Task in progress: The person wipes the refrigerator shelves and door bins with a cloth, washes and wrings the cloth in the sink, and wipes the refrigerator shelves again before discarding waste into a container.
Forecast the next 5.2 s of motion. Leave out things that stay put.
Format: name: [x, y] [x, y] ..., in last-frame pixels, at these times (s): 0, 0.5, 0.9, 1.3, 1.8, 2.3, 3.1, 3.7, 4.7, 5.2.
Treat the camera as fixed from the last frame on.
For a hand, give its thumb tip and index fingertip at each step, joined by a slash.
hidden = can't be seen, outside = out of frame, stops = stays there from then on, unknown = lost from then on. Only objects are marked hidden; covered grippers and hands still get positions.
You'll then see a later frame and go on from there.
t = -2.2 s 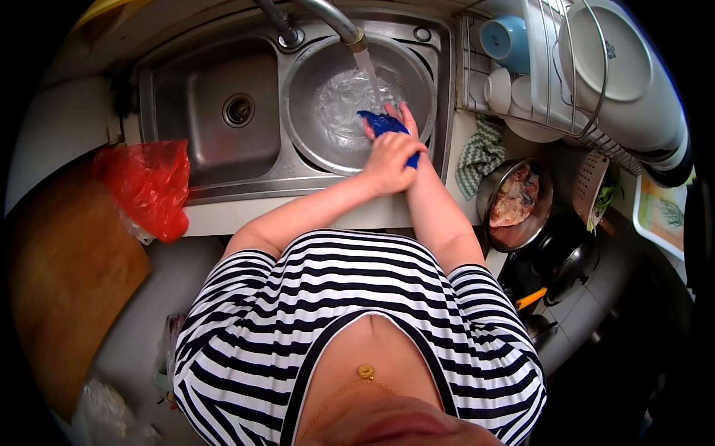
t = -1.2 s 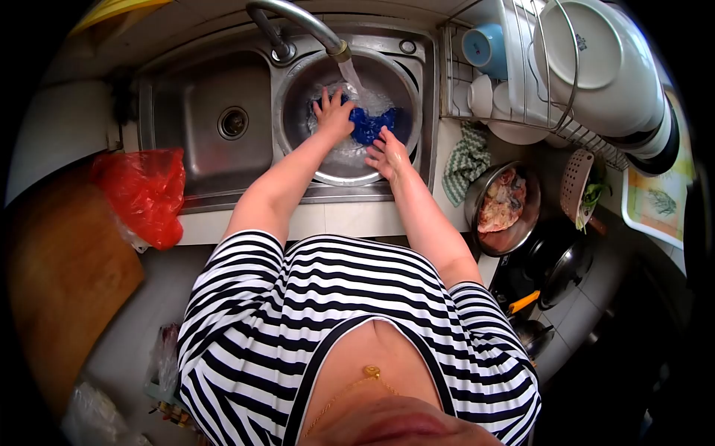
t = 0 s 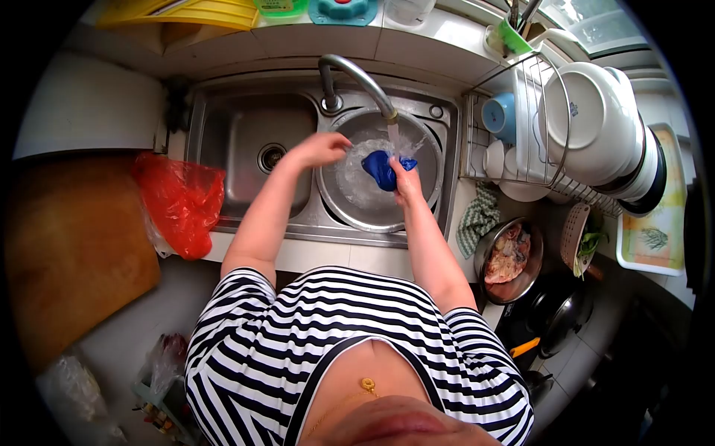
blue cleaning cloth: [384, 169] [404, 159] [405, 164] [398, 175] [403, 194] [402, 195] [391, 182] [358, 202] [371, 174] [376, 163]
left hand: [344, 148]/[349, 139] [338, 62]/[342, 70] [349, 140]/[345, 119] [390, 189]/[397, 163] [405, 176]/[423, 167] [399, 175]/[411, 160] [410, 175]/[415, 171] [340, 162]/[401, 148] [417, 150]/[420, 147] [392, 158]/[376, 143]
right hand: [393, 154]/[389, 153] [407, 142]/[409, 135] [401, 159]/[406, 152] [423, 156]/[416, 156] [432, 174]/[401, 169] [407, 192]/[393, 185] [362, 192]/[367, 190] [355, 192]/[341, 201] [376, 166]/[379, 160] [369, 186]/[393, 157]

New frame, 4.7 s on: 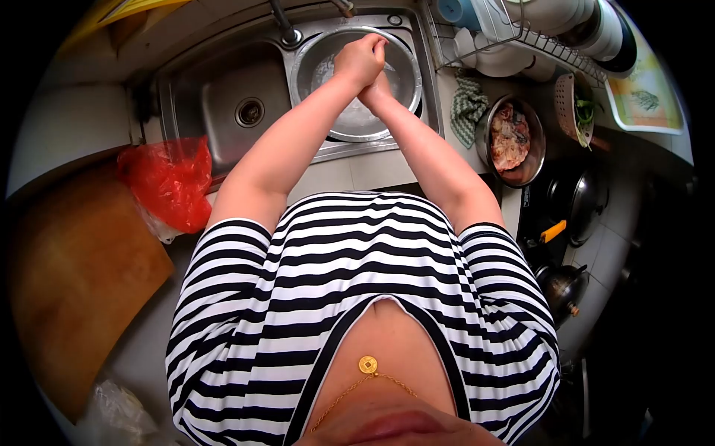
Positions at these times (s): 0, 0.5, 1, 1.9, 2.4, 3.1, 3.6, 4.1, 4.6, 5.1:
blue cleaning cloth: [343, 70] [346, 64] [323, 69] [436, 400] [450, 393] [414, 432] [413, 439] outside outside outside
left hand: [381, 41]/[383, 40] [359, 53]/[341, 50] [341, 73]/[326, 43] [445, 356]/[449, 355] [439, 389]/[437, 394] [423, 441]/[418, 437] [420, 434]/[421, 429] outside outside outside
right hand: [348, 72]/[349, 68] [345, 85]/[361, 57] [382, 139]/[386, 119] [440, 400]/[440, 394] [450, 403]/[448, 402] [416, 429]/[415, 428] outside/[409, 445] outside outside outside

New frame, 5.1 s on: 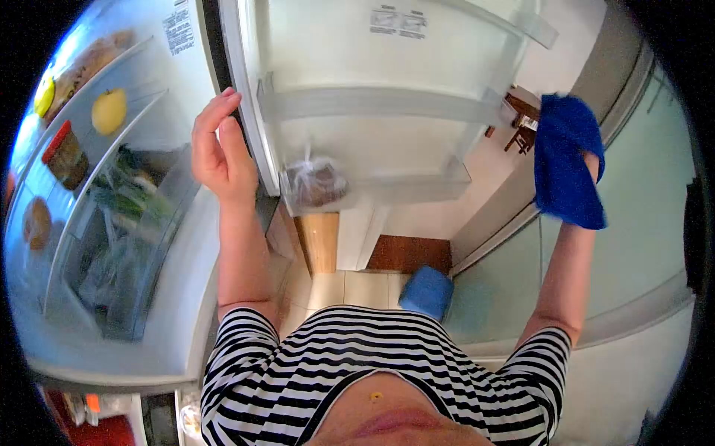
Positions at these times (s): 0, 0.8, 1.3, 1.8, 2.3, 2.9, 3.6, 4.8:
blue cleaning cloth: [567, 159] [296, 77] [464, 79] [344, 85] [346, 83] [318, 82] [463, 86] [338, 116]
left hand: [229, 113]/[237, 98] [268, 102]/[260, 86] [268, 103]/[264, 88] [274, 102]/[267, 87] [269, 102]/[264, 87] [296, 102]/[287, 86] [249, 100]/[251, 86] [276, 116]/[241, 98]
right hand: [550, 134]/[553, 114] [304, 94]/[302, 96] [452, 88]/[454, 86] [349, 93]/[349, 94] [358, 91]/[356, 90] [321, 79]/[313, 98] [449, 88]/[487, 99] [337, 98]/[332, 99]

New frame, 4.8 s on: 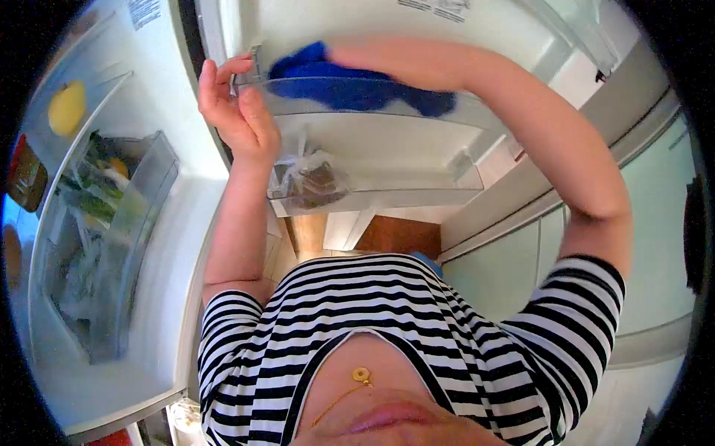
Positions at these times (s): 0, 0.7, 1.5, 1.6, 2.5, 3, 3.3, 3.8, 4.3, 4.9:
blue cleaning cloth: [341, 86] [295, 74] [331, 73] [367, 48] [489, 105] [590, 120] [587, 208] [521, 184] [519, 60] [505, 108]
left hand: [254, 82]/[208, 59] [181, 134]/[177, 51] [185, 131]/[180, 46] [184, 139]/[189, 42] [216, 79]/[186, 52] [217, 74]/[182, 54] [525, 267]/[531, 159] [510, 181]/[517, 171] [529, 54]/[522, 27] [500, 97]/[513, 99]
right hand: [342, 60]/[335, 63] [243, 63]/[264, 67] [316, 64]/[339, 59] [331, 31]/[330, 34] [508, 103]/[506, 107] [639, 88]/[617, 78] [618, 176]/[601, 143] [519, 226]/[524, 207] [560, 75]/[550, 63] [544, 66]/[543, 58]

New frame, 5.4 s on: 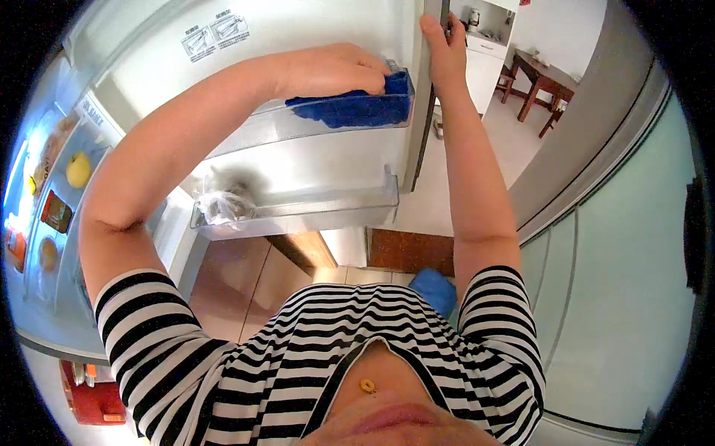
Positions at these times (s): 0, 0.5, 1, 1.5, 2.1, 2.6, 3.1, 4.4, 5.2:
blue cleaning cloth: [360, 106] [217, 122] [327, 100] [162, 141] [207, 209] [359, 204] [523, 147] [368, 126] [282, 104]
left hand: [383, 85]/[379, 81] [239, 83]/[238, 77] [309, 97]/[328, 90] [149, 137]/[157, 130] [192, 175]/[213, 202] [324, 177]/[346, 156] [317, 149]/[302, 116] [323, 135]/[300, 107] [254, 155]/[225, 90]
right hand: [428, 19]/[442, 12] [433, 20]/[451, 15] [429, 15]/[448, 13] [428, 12]/[448, 12] [392, 93]/[385, 80] [404, 173]/[405, 165] [559, 76]/[547, 72] [398, 127]/[378, 92] [267, 61]/[282, 13]

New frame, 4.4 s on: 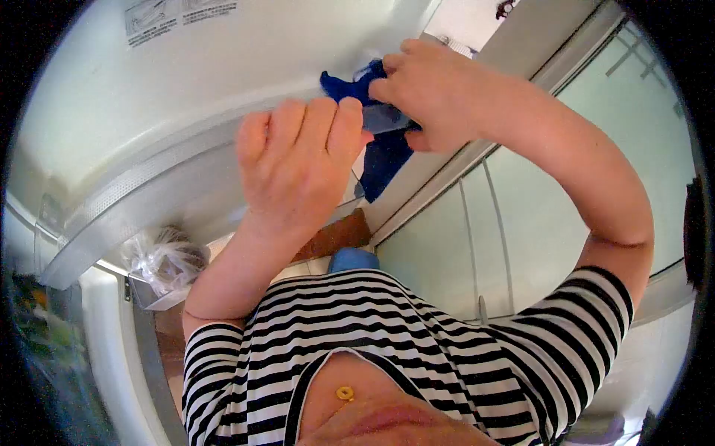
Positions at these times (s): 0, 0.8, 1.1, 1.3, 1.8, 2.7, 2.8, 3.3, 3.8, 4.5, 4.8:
blue cleaning cloth: [378, 123] [452, 116] [378, 220] [344, 154] [410, 111] [379, 106] [380, 103] [391, 102] [439, 195] [395, 120] [380, 174]
left hand: [363, 136]/[347, 105] [378, 165]/[336, 72] [342, 183]/[347, 161] [382, 112]/[372, 56] [398, 138]/[397, 75] [393, 148]/[401, 67] [393, 144]/[405, 66] [408, 111]/[407, 71] [412, 220]/[424, 204] [304, 171]/[279, 128] [353, 217]/[338, 181]
right hand: [411, 123]/[388, 90] [469, 77]/[464, 29] [378, 219]/[377, 165] [380, 250]/[360, 225] [419, 105]/[430, 77] [375, 93]/[389, 54] [375, 91]/[390, 54] [400, 84]/[398, 60] [443, 159]/[430, 152] [419, 100]/[416, 87] [391, 144]/[391, 130]

